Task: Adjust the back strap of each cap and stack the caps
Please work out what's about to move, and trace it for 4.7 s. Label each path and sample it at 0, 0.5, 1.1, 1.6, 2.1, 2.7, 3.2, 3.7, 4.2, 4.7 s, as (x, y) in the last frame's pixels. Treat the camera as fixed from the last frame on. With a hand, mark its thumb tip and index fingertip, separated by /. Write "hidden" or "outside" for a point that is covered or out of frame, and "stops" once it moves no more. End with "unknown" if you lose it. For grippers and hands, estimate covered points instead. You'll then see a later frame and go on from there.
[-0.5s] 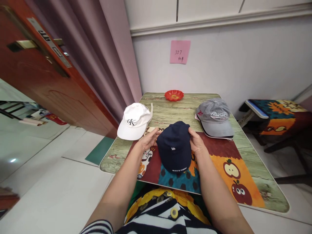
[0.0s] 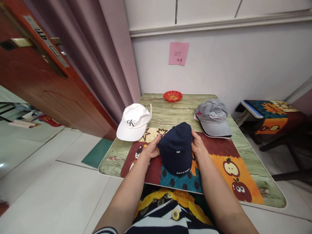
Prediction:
navy baseball cap: (176, 149) (171, 146) (166, 146) (167, 146) (212, 103) (217, 112) (215, 114) stops
left hand: (161, 135)/(169, 139) (159, 137)/(158, 130) (152, 134)/(155, 129) (151, 131)/(152, 127) (150, 129)/(157, 127) (152, 130)/(158, 128) (153, 130)/(158, 129) (153, 131)/(158, 129) (156, 133)/(159, 132) (132, 142)/(130, 141)
right hand: (190, 130)/(187, 129) (184, 134)/(182, 133) (175, 160)/(184, 156) (176, 165)/(179, 151) (230, 116)/(229, 108) (229, 126)/(228, 122) (231, 128)/(233, 129) (210, 125)/(226, 121) (185, 131)/(191, 120) (181, 131)/(181, 129)

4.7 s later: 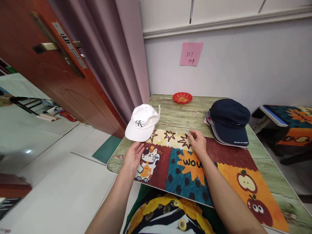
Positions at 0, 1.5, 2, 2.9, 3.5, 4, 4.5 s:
white CK baseball cap: (142, 122) (143, 122) (143, 118) (192, 139) (186, 148) (185, 142) (197, 132)
left hand: (140, 143)/(138, 141) (139, 136)/(137, 141) (137, 129)/(133, 126) (180, 151)/(183, 145) (166, 134)/(176, 130) (168, 129)/(171, 128) (182, 120)/(181, 122)
right hand: (189, 135)/(189, 133) (190, 135)/(188, 134) (190, 135)/(188, 134) (210, 132)/(196, 128) (203, 133)/(189, 131) (201, 137)/(194, 130) unknown

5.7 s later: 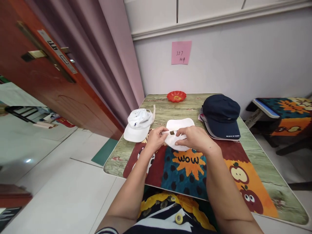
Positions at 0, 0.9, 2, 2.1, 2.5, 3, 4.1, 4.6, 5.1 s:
left hand: (168, 134)/(170, 133) (170, 126)/(168, 125) (172, 128)/(172, 125) (172, 128)/(171, 124) (173, 127)/(169, 124) (174, 128)/(170, 124) stops
right hand: (177, 143)/(177, 138) (188, 123)/(182, 124) (174, 125)/(176, 128) (175, 123)/(177, 127) (179, 121)/(183, 128) (178, 122)/(181, 128) (178, 125)/(179, 128) stops

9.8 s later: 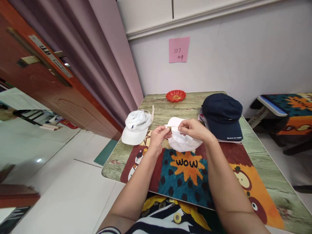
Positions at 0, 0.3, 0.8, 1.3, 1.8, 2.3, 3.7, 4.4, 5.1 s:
white CK baseball cap: (184, 136) (183, 136) (183, 137) (183, 137) (183, 137) (183, 137) (183, 137) (183, 137) (178, 133)
left hand: (171, 128)/(168, 129) (173, 129)/(171, 130) (173, 129)/(171, 130) (175, 131)/(174, 131) (174, 130)/(173, 131) (175, 130)/(174, 132) (175, 135)/(174, 132) (174, 132)/(172, 131) (167, 129)/(164, 131)
right hand: (179, 130)/(180, 133) (175, 130)/(177, 133) (179, 132)/(180, 134) (176, 133)/(180, 135) (175, 132)/(179, 134) (174, 132)/(173, 133) (177, 133)/(178, 135) (177, 133)/(179, 135) (188, 127)/(191, 132)

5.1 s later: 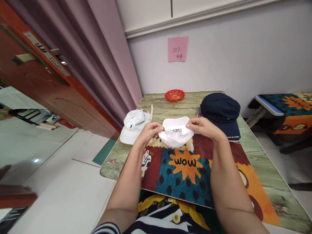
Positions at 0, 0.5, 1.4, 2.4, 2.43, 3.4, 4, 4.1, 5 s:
white CK baseball cap: (176, 133) (175, 133) (178, 121) (220, 88) (219, 90) hidden (215, 112) (215, 113) (218, 115)
left hand: (165, 128)/(162, 131) (157, 133)/(156, 123) (162, 123)/(164, 121) (174, 142)/(175, 142) (174, 143)/(175, 143) (173, 143)/(175, 143) (173, 142)/(175, 144) (173, 142)/(175, 143) (163, 134)/(164, 135)
right hand: (186, 126)/(189, 131) (196, 129)/(190, 125) (191, 109)/(187, 111) (228, 107)/(231, 105) (229, 109)/(232, 107) unknown

